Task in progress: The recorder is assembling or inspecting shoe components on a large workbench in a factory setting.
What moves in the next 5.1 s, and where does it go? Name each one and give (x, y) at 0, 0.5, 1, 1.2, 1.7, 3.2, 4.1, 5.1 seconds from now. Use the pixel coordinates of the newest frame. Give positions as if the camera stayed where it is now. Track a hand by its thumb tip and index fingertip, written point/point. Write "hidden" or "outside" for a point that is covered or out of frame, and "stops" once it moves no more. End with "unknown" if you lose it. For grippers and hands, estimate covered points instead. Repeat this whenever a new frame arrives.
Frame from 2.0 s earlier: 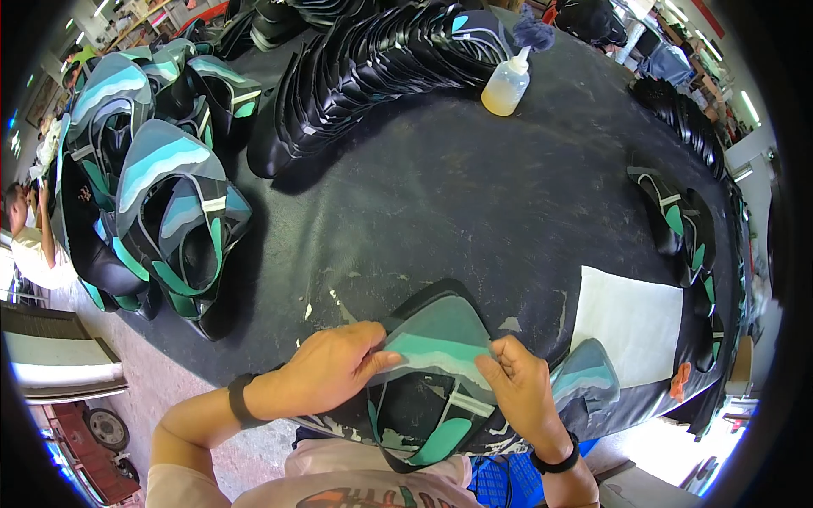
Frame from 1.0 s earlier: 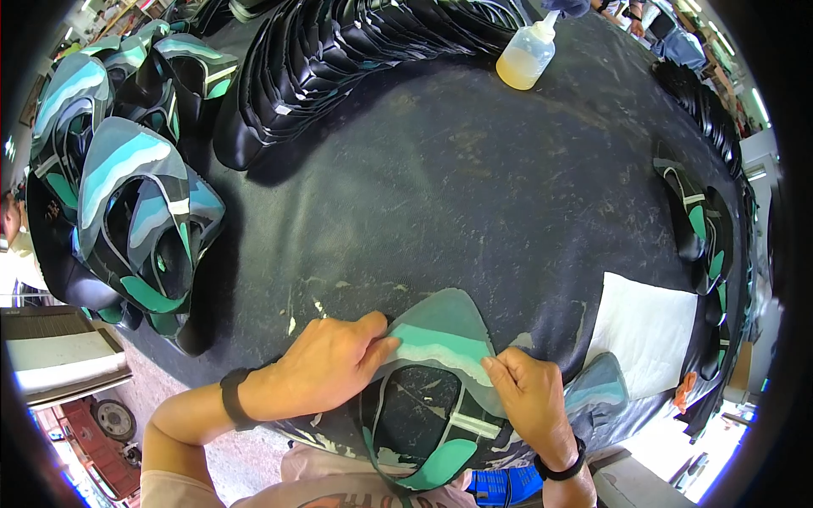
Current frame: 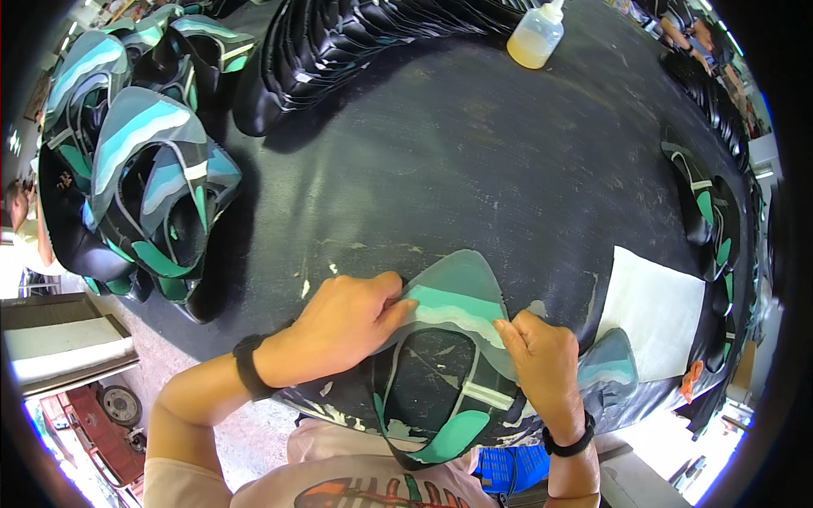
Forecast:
black shoe upper with green heel patches: (441, 371) (437, 366) (440, 368) (435, 366) (434, 374) (447, 350) (165, 203) (157, 201)
teal wave-pattern toe overlay: (456, 298) (448, 291) (447, 291) (446, 289) (450, 296) (461, 292) (113, 151) (108, 154)
left hand: (409, 305)/(385, 308) (404, 297)/(379, 295) (394, 310)/(378, 309) (398, 305)/(382, 298) (456, 381)/(482, 359) (380, 448)/(381, 438) (118, 182)/(89, 148) (285, 250)/(277, 221)
right hand: (497, 328)/(516, 343) (488, 339)/(447, 309) (487, 341)/(446, 314) (489, 338)/(450, 311) (535, 376)/(528, 361) (577, 414)/(567, 402) (578, 424)/(571, 413) (539, 404)/(533, 389)

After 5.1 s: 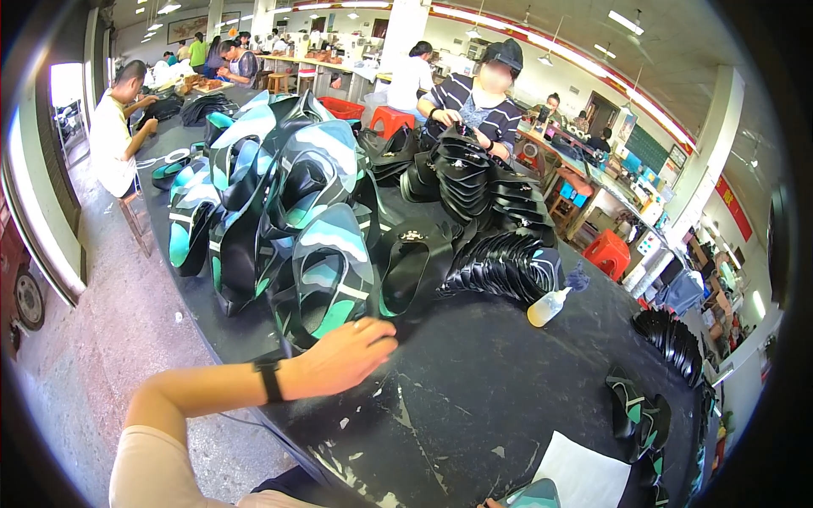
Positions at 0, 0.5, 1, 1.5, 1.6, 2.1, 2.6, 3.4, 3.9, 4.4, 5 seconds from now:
black shoe upper with blue wave toe: (404, 269) (406, 257) (404, 210) (271, 87) (270, 99) (268, 133) (255, 139) (247, 135) stops
left hand: (382, 365)/(389, 348) (396, 321)/(390, 310) (353, 236)/(344, 228) (225, 115)/(233, 116) (224, 131)/(231, 131) (221, 147)/(231, 154) (229, 172)/(223, 170) (170, 306)/(174, 312) (205, 328)/(209, 324) (242, 369)/(241, 357) (375, 427)/(379, 427)

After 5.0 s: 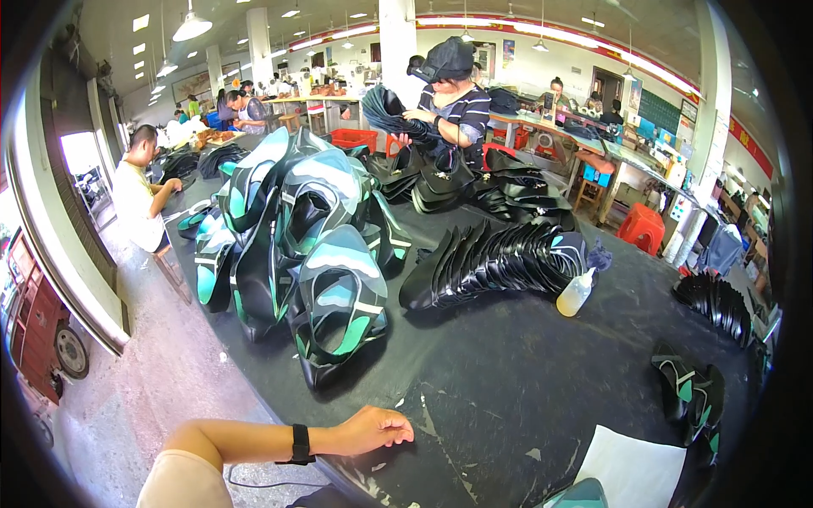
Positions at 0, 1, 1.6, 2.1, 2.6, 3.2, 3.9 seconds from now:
left hand: (407, 438)/(411, 438) (404, 453)/(396, 450) (405, 454)/(389, 451) (406, 453)/(402, 448) (407, 451)/(401, 446) (411, 447)/(403, 443) (405, 443)/(399, 440)

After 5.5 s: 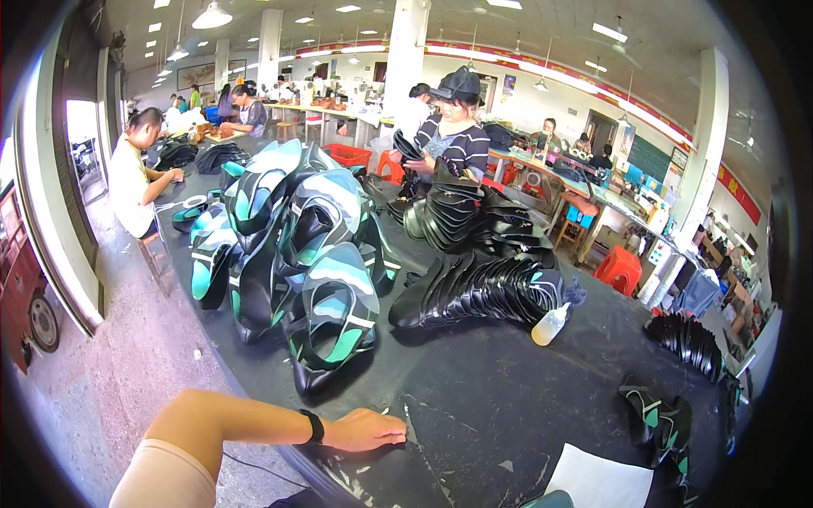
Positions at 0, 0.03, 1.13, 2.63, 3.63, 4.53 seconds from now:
black shoe upper with green heel patches: (640, 406) (640, 406) (640, 406) (640, 406) (639, 416) (449, 461)
left hand: (402, 440)/(398, 436) (402, 441)/(398, 437) (344, 434)/(348, 425) (333, 428)/(344, 426) (346, 442)/(339, 440) (360, 443)/(351, 443)
right hand: outside outside outside outside (636, 441)/(646, 430) outside/(476, 498)

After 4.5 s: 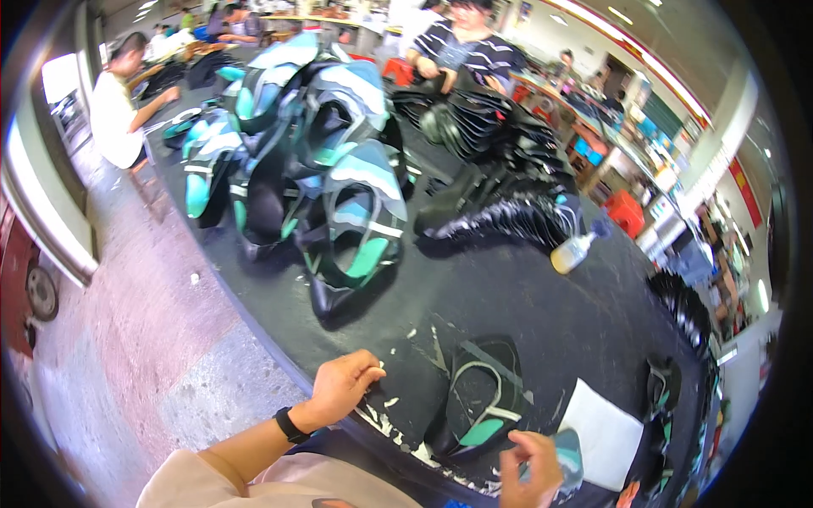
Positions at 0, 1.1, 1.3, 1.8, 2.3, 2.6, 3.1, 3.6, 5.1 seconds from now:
left hand: (383, 371)/(373, 372) (371, 362)/(369, 369) (375, 364)/(371, 371) (370, 362)/(367, 370) (363, 361)/(358, 371) (364, 361)/(361, 369) (371, 363)/(365, 370) (378, 366)/(372, 372) (373, 380)/(377, 369)

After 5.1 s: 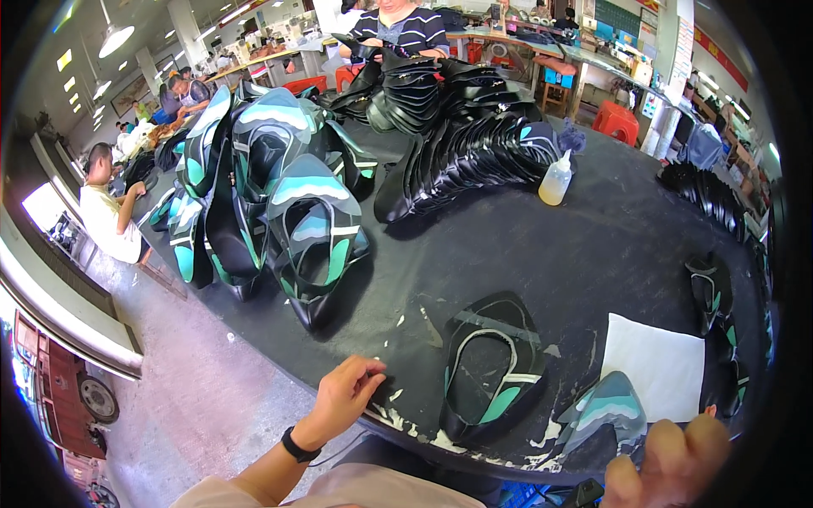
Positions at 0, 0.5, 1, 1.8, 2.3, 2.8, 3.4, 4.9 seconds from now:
teal wave-pattern toe overlay: (607, 406) (607, 406) (601, 400) (641, 405) (660, 364) (636, 345) (579, 273) (499, 345)
teal wave-pattern toe overlay: hidden hidden hidden hidden (618, 406) (598, 401) (608, 450) hidden
left hand: (380, 379)/(380, 368) (342, 375)/(351, 326) (178, 359)/(215, 201) (452, 439)/(475, 401) (451, 463)/(462, 443) (550, 362)/(563, 297) (537, 285)/(542, 289) (461, 358)/(443, 352)

